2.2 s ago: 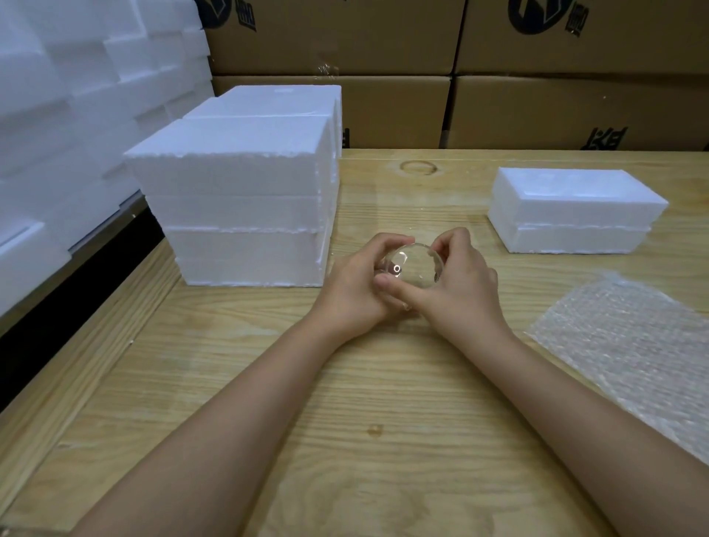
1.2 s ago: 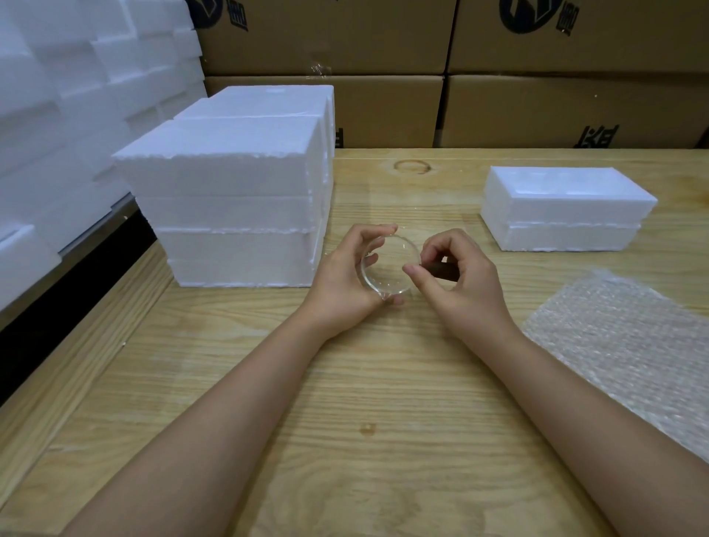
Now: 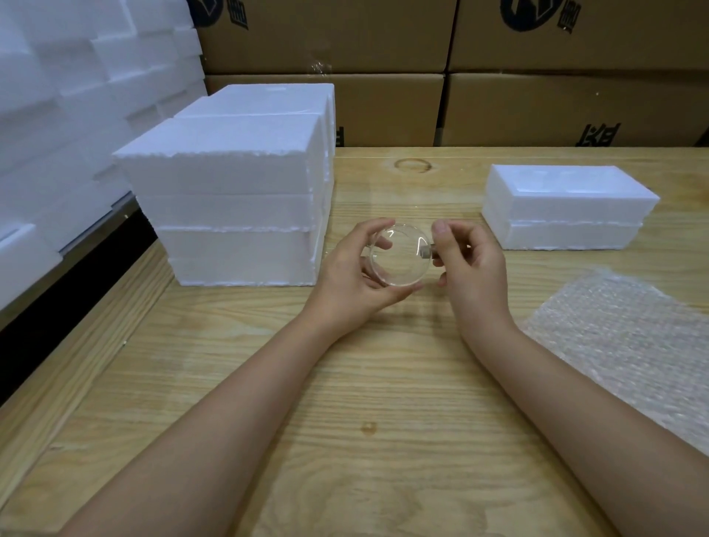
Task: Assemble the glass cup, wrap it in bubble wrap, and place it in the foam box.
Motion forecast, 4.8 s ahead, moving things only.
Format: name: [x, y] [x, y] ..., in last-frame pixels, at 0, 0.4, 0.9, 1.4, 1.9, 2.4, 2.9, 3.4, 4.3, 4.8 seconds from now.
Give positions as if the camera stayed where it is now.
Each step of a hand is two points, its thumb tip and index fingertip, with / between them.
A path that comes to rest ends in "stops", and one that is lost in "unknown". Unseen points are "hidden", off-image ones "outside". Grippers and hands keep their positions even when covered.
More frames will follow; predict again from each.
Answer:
glass cup with wooden handle: [399, 255] [403, 270] [402, 272] [391, 252] [399, 255] [409, 270] [402, 255] [396, 261] [391, 243] [395, 237]
left hand: [422, 288]/[398, 219] [421, 294]/[408, 233] [415, 282]/[410, 231] [414, 283]/[388, 217] [406, 284]/[389, 223] [421, 291]/[408, 235] [416, 287]/[397, 227] [425, 285]/[395, 228] [375, 223]/[397, 242] [376, 224]/[396, 230]
right hand: [435, 222]/[432, 233] [397, 240]/[428, 246] [403, 232]/[422, 246] [407, 265]/[406, 220] [371, 282]/[407, 239] [428, 225]/[434, 250] [366, 265]/[413, 240] [429, 220]/[415, 242] [441, 225]/[441, 223] [381, 246]/[418, 234]

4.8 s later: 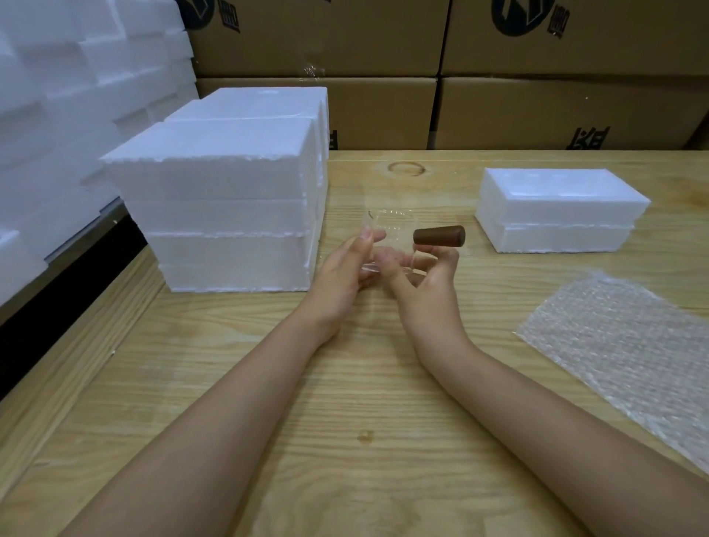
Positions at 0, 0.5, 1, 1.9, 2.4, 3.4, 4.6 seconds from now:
glass cup with wooden handle: [390, 241] [385, 228] [397, 237] [406, 234] [413, 227] [425, 232] [411, 244]
left hand: [370, 229]/[391, 234] [357, 216]/[397, 227] [383, 237]/[396, 241] [387, 240]/[391, 228] [378, 235]/[396, 239] [396, 248]/[401, 232] [398, 248]/[412, 240]
right hand: [376, 251]/[412, 239] [411, 235]/[394, 229] [387, 247]/[422, 237] [422, 228]/[433, 220] [423, 225]/[428, 223] [439, 223]/[423, 223] [439, 217]/[391, 234]

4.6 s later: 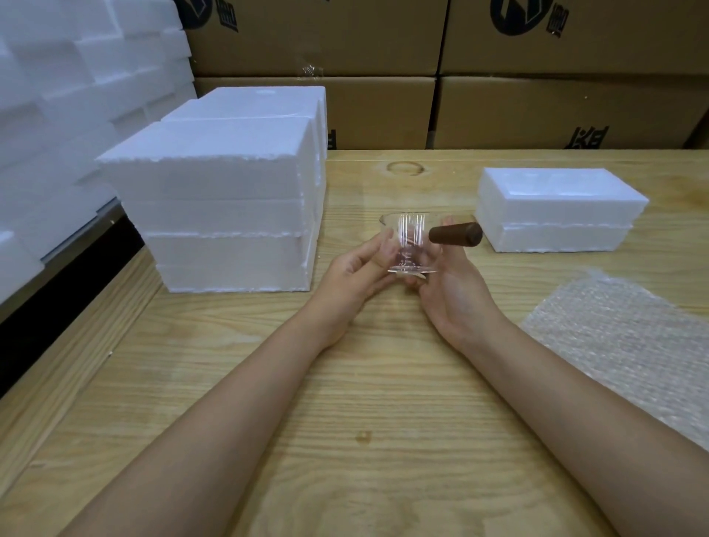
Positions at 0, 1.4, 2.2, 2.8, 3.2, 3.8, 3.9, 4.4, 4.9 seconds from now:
glass cup with wooden handle: [410, 244] [402, 254] [381, 248] [380, 249] [380, 248] [385, 251] [384, 248] [384, 248] [392, 254]
left hand: [396, 248]/[411, 239] [416, 281]/[383, 248] [360, 233]/[378, 229] [360, 233]/[381, 238] [385, 272]/[368, 222] [363, 237]/[391, 242] [364, 236]/[388, 242] [406, 271]/[367, 221] [403, 293]/[382, 229]
right hand: [438, 217]/[390, 234] [453, 226]/[449, 244] [420, 220]/[392, 231] [389, 246]/[393, 223] [433, 220]/[414, 233] [401, 234]/[407, 226] [405, 231]/[411, 224] [434, 237]/[415, 257] [439, 237]/[414, 262]

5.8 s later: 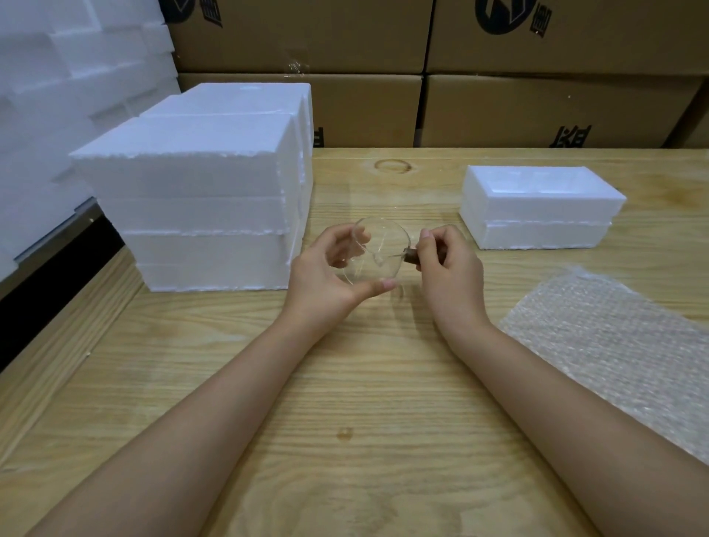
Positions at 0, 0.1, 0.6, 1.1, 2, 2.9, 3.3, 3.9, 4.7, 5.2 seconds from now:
glass cup with wooden handle: [377, 252] [378, 252] [367, 255] [380, 256] [389, 288] [405, 307] [405, 307] [402, 309] [385, 253] [377, 248]
bubble wrap pouch: [618, 351] [618, 351] [618, 351] [618, 351] [602, 374] [367, 223] [389, 254] [395, 256] [388, 258] [386, 252]
left hand: [393, 282]/[364, 228] [392, 282]/[364, 232] [392, 291]/[352, 242] [401, 290]/[361, 236] [406, 323]/[373, 271] [382, 254]/[390, 244] [334, 268]/[359, 224] [341, 263]/[353, 218] [357, 269]/[368, 215] [380, 265]/[397, 205]
right hand: [425, 228]/[416, 247] [423, 224]/[419, 243] [408, 221]/[417, 235] [424, 225]/[425, 244] [523, 296]/[557, 312] [435, 207]/[426, 209] [435, 225]/[422, 210] [470, 302]/[458, 305] [436, 245]/[436, 240] [421, 239]/[425, 231]

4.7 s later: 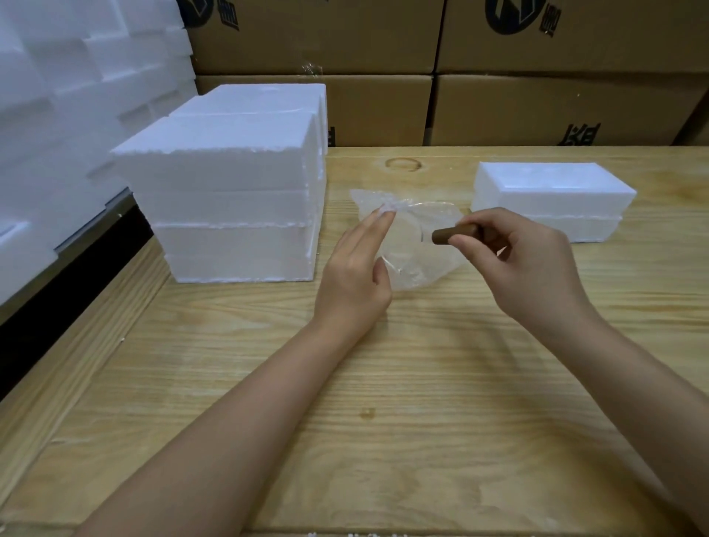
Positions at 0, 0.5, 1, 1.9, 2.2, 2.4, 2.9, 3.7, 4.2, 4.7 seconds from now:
glass cup with wooden handle: [403, 244] [395, 240] [439, 235] [398, 237] [386, 243] [381, 249] [380, 246] [376, 243] [399, 249] [408, 275]
bubble wrap pouch: [414, 241] [419, 232] [449, 238] [424, 234] [411, 228] [432, 218] [423, 231] [433, 199] [445, 196] [416, 237]
left hand: [374, 260]/[386, 208] [398, 255]/[417, 197] [412, 252]/[339, 197] [410, 257]/[399, 225] [407, 250]/[394, 224] [405, 247]/[398, 222] [408, 237]/[399, 220] [411, 231]/[398, 219] [385, 216]/[394, 222] [423, 250]/[418, 246]
right hand: [452, 236]/[453, 231] [437, 231]/[441, 224] [502, 218]/[484, 218] [418, 276]/[417, 268] [465, 266]/[447, 235] [512, 227]/[495, 188] [501, 210]/[486, 194] [439, 235]/[429, 235] [452, 220]/[448, 220] [415, 245]/[418, 248]

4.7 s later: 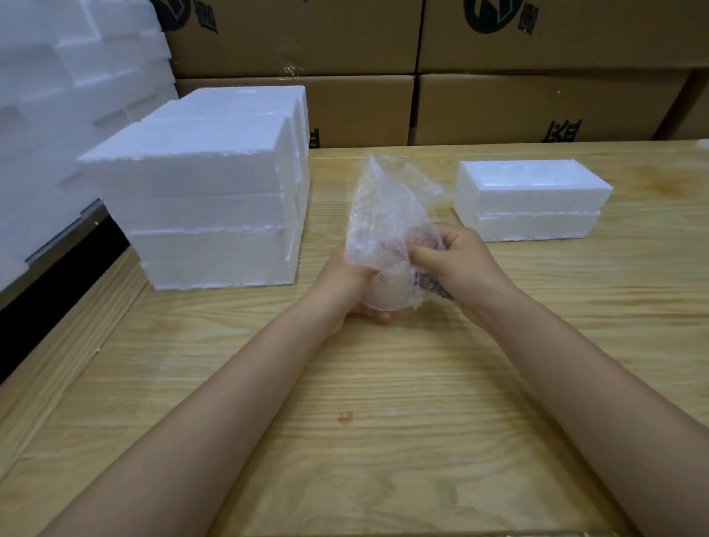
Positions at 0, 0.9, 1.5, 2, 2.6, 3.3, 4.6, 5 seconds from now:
glass cup with wooden handle: [387, 277] [389, 270] [386, 269] [393, 270] [389, 252] [349, 239] stops
bubble wrap pouch: [391, 238] [392, 266] [386, 268] [392, 267] [390, 250] [349, 238] stops
white foam box top half: [532, 185] [532, 185] [532, 185] [532, 185] [532, 185] [532, 185] [487, 203] [505, 198]
white foam box bottom half: [528, 226] [528, 226] [528, 226] [528, 226] [528, 226] [528, 226] [493, 248] [488, 241]
left hand: [402, 251]/[397, 247] [381, 271]/[397, 248] [366, 276]/[392, 237] [373, 275]/[398, 237] [404, 281]/[382, 223] [396, 260]/[356, 193] [442, 249]/[400, 195] [421, 207]/[433, 199]
right hand: [393, 246]/[396, 249] [383, 233]/[368, 239] [389, 269]/[380, 230] [383, 266]/[386, 253] [405, 225]/[414, 212] [442, 225]/[453, 206] [539, 249]/[570, 210] [607, 205]/[576, 218]

